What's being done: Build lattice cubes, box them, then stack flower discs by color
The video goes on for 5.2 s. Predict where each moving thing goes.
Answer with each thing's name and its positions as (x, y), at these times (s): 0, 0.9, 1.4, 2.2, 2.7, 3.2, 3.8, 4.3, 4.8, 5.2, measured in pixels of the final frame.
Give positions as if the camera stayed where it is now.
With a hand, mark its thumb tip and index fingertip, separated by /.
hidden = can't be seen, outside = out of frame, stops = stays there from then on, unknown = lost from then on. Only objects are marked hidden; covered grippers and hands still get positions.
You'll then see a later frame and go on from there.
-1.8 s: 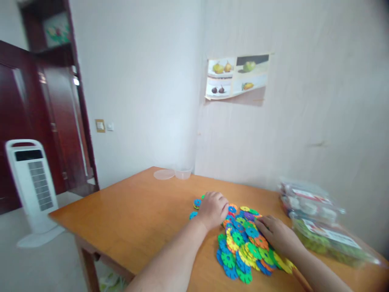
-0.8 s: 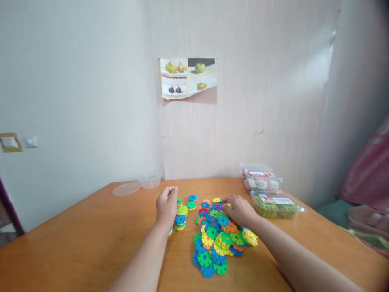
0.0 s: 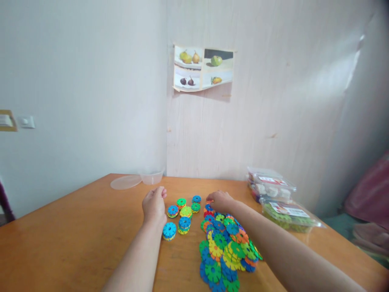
yellow flower disc: (222, 204) (222, 204) (222, 204) (222, 204) (221, 202) (210, 202) (210, 202) hidden hidden hidden
purple flower disc: (226, 211) (226, 211) (226, 211) (226, 211) (226, 211) (226, 211) (226, 211) (224, 208) (221, 206) (216, 200)
right hand: (212, 206)/(206, 202) (215, 210)/(205, 205) (215, 206)/(212, 199) (216, 203)/(215, 198) (222, 205)/(225, 203) (214, 202)/(217, 201) (227, 207)/(226, 199) (211, 206)/(209, 195) (222, 211)/(224, 208) (216, 200)/(216, 201)

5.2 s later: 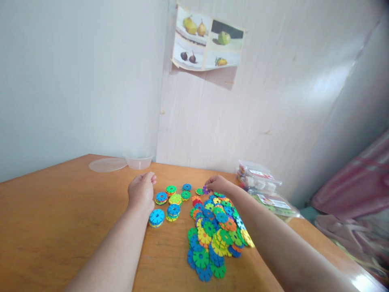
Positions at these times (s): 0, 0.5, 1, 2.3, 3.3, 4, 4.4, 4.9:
blue flower disc: hidden hidden (215, 191) (201, 189) (201, 190) hidden hidden hidden
orange flower disc: hidden hidden hidden hidden (212, 191) (201, 189) stops
right hand: (207, 190)/(206, 191) (210, 187)/(209, 187) (214, 194)/(217, 192) (202, 191)/(204, 186) (214, 196)/(214, 190) (211, 192)/(212, 188) (214, 197)/(216, 193) (215, 198)/(218, 195)

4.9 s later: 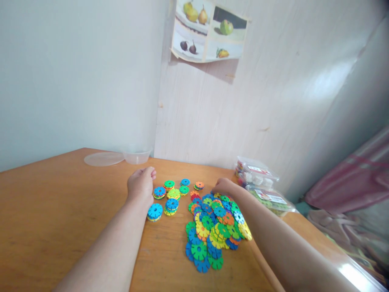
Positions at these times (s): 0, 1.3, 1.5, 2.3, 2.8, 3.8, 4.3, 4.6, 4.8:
yellow flower disc: (217, 195) (199, 184) (199, 184) (199, 184) (199, 184) hidden hidden hidden hidden
green flower disc: hidden hidden hidden (224, 195) (211, 185) (199, 184) (199, 184) hidden hidden
red flower disc: hidden (224, 196) (224, 196) (224, 196) (224, 196) (225, 195) (215, 187) (204, 185) (199, 183)
right hand: (213, 193)/(216, 190) (208, 184)/(209, 184) (218, 190)/(218, 190) (223, 200)/(226, 197) (212, 185)/(213, 186) (221, 194)/(227, 193) (216, 185)/(219, 187) unknown

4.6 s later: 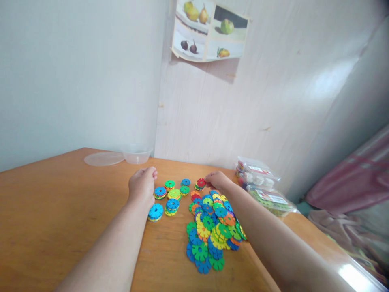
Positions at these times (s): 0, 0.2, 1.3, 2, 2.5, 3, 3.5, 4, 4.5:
yellow flower disc: hidden hidden hidden (224, 198) (224, 198) (224, 198) (220, 192) (217, 188) (217, 188)

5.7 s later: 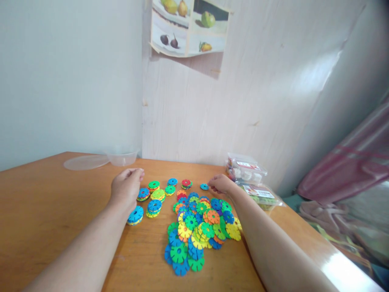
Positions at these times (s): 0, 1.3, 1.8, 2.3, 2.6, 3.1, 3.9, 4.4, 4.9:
yellow flower disc: hidden (205, 205) (204, 204) (205, 192) (205, 185) hidden hidden hidden hidden
yellow flower disc: hidden hidden hidden (203, 204) (203, 204) (203, 203) (203, 185) (203, 185) hidden
orange flower disc: hidden hidden hidden hidden hidden hidden (205, 207) (205, 203) (208, 183)
right hand: (205, 187)/(210, 188) (204, 188)/(210, 189) (204, 205)/(205, 200) unknown

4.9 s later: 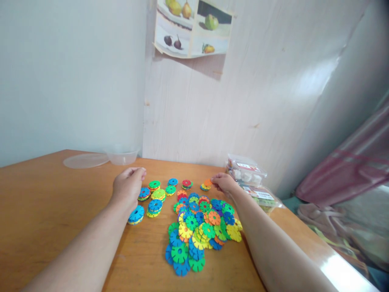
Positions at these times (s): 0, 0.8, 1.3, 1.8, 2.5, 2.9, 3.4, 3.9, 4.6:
green flower disc: (204, 200) (203, 199) (208, 183) (205, 186) stops
left hand: (145, 170)/(145, 171) (145, 170)/(146, 172) (146, 171)/(146, 172) (146, 170)/(146, 172) (147, 169)/(147, 170) (152, 169)/(153, 171) (154, 170)/(155, 173) (155, 170)/(155, 174) (158, 167)/(158, 170)
right hand: (210, 181)/(213, 182) (205, 206)/(210, 200) (208, 182)/(213, 184) (208, 185)/(212, 187) (208, 180)/(210, 181) (205, 184)/(206, 187) (179, 203)/(179, 203) unknown

